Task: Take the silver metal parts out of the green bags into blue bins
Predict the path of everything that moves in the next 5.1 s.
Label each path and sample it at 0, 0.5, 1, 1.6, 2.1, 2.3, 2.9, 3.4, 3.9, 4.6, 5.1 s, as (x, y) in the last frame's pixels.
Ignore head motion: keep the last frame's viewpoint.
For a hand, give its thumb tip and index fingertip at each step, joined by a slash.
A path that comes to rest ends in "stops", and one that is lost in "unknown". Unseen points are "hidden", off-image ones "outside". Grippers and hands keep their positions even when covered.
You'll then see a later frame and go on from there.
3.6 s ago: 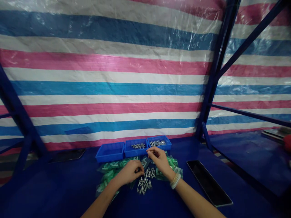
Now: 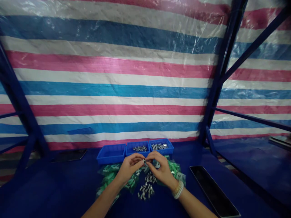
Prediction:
small silver metal part: (145, 160) (145, 160) (141, 143) hidden hidden hidden hidden hidden hidden hidden hidden
small silver metal part: hidden hidden hidden (146, 178) (144, 166) (142, 164) (144, 163) (139, 144) hidden hidden hidden
small silver metal part: hidden hidden hidden hidden hidden hidden hidden hidden (149, 179) (145, 162) (145, 160)
left hand: (144, 162)/(144, 159) (146, 163)/(144, 160) (141, 145)/(142, 142) (146, 179)/(147, 179) (145, 167)/(145, 167) (142, 164)/(141, 163) (146, 165)/(143, 163) (139, 146)/(142, 141) (147, 180)/(149, 179) (146, 163)/(146, 162) (146, 162)/(144, 161)
right hand: (148, 162)/(145, 161) (147, 160)/(146, 163) (148, 159)/(145, 155) (153, 155)/(150, 153) (148, 159)/(147, 153) (144, 168)/(142, 159) (145, 162)/(145, 165) (149, 160)/(145, 161) (152, 158)/(147, 159) (153, 157)/(148, 158) (148, 163)/(144, 162)

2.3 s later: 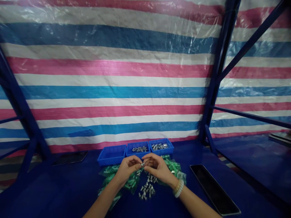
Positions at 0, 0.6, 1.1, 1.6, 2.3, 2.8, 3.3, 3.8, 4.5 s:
small silver metal part: (142, 165) (144, 163) (139, 144) hidden hidden hidden hidden hidden hidden
small silver metal part: hidden hidden hidden (149, 179) (145, 162) (145, 161) (146, 163) (144, 149) hidden
left hand: (142, 164)/(141, 164) (146, 165)/(143, 164) (139, 147)/(142, 142) (148, 180)/(149, 180) (146, 163)/(146, 163) (146, 162)/(144, 161) (148, 167)/(143, 158) (143, 150)/(144, 147) (148, 171)/(151, 171)
right hand: (144, 169)/(142, 160) (145, 163)/(145, 165) (149, 160)/(145, 161) (152, 158)/(147, 159) (153, 157)/(148, 158) (148, 163)/(144, 162) (148, 161)/(148, 163) (150, 158)/(147, 160) (153, 156)/(150, 158)

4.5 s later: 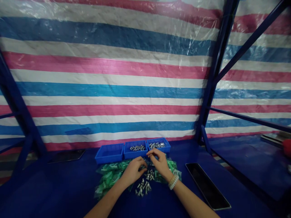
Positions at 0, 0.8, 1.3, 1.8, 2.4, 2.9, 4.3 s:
small silver metal part: (146, 168) (143, 159) (143, 158) hidden hidden hidden hidden
left hand: (145, 168)/(148, 168) (144, 161)/(141, 158) (143, 159)/(143, 158) (140, 160)/(143, 159) (142, 165)/(143, 163) (142, 161)/(140, 159) (142, 171)/(146, 171)
right hand: (151, 154)/(147, 156) (146, 159)/(143, 160) (144, 159)/(142, 162) (151, 152)/(148, 152) (149, 154)/(146, 154) (144, 160)/(142, 159) (151, 157)/(146, 152)

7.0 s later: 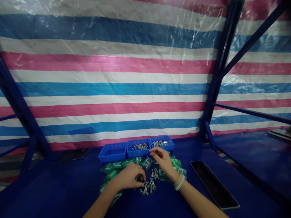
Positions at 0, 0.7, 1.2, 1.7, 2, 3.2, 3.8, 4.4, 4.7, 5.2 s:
small silver metal part: (144, 183) (143, 157) (145, 159) (144, 160) (142, 153) hidden hidden hidden hidden hidden
small silver metal part: hidden hidden hidden hidden hidden (145, 160) (145, 160) (146, 153) hidden hidden
left hand: (144, 186)/(146, 184) (142, 159)/(142, 155) (146, 163)/(145, 159) (145, 161)/(145, 160) (142, 153)/(143, 150) (143, 161)/(147, 160) (147, 164)/(145, 159) (145, 154)/(147, 152) (140, 145)/(141, 138) (147, 195)/(146, 190)
right hand: (152, 152)/(149, 152) (146, 161)/(144, 155) (147, 159)/(146, 159) (145, 161)/(145, 163) (148, 160)/(145, 156) (150, 155)/(148, 152) (147, 158)/(146, 159) (148, 160)/(145, 158) (153, 153)/(150, 152) (153, 153)/(151, 152)

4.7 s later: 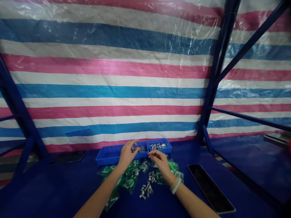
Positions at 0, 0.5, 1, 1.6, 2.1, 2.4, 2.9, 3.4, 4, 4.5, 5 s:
small silver metal part: hidden (143, 194) (141, 161) (142, 163) hidden hidden hidden hidden hidden hidden hidden
small silver metal part: hidden hidden hidden hidden hidden hidden (145, 183) (141, 169) (143, 173) (141, 153) hidden
left hand: (138, 148)/(140, 141) (144, 200)/(143, 194) (140, 162)/(140, 163) (144, 166)/(141, 163) (139, 149)/(142, 140) (140, 183)/(145, 182) (141, 186)/(145, 185) (140, 171)/(139, 170) (144, 176)/(142, 172) (141, 154)/(143, 152) (145, 183)/(148, 181)
right hand: (152, 157)/(148, 155) (151, 156)/(149, 156) (144, 165)/(141, 159) (143, 162)/(143, 166) (150, 156)/(146, 157) (155, 154)/(150, 155) (156, 161)/(151, 161) (146, 172)/(142, 167) (145, 171)/(144, 173) (151, 165)/(146, 163) (155, 162)/(151, 161)

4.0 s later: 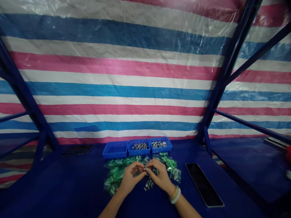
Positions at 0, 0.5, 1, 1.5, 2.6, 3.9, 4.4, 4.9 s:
small silver metal part: (145, 170) (144, 152) hidden hidden hidden hidden hidden hidden
small silver metal part: hidden hidden (148, 175) (146, 164) (142, 145) hidden hidden hidden
small silver metal part: hidden hidden hidden hidden hidden (147, 164) (147, 165) (144, 143)
left hand: (146, 172)/(144, 168) (143, 152)/(145, 150) (146, 177)/(149, 175) (144, 165)/(144, 162) (143, 148)/(144, 143) (146, 166)/(143, 165) (147, 168)/(146, 166) (145, 146)/(145, 141)
right hand: (147, 168)/(146, 170) (153, 162)/(148, 160) (156, 159)/(152, 159) (148, 167)/(146, 163) (155, 157)/(153, 156) (149, 166)/(146, 166) (149, 164)/(148, 166) (153, 161)/(150, 158)

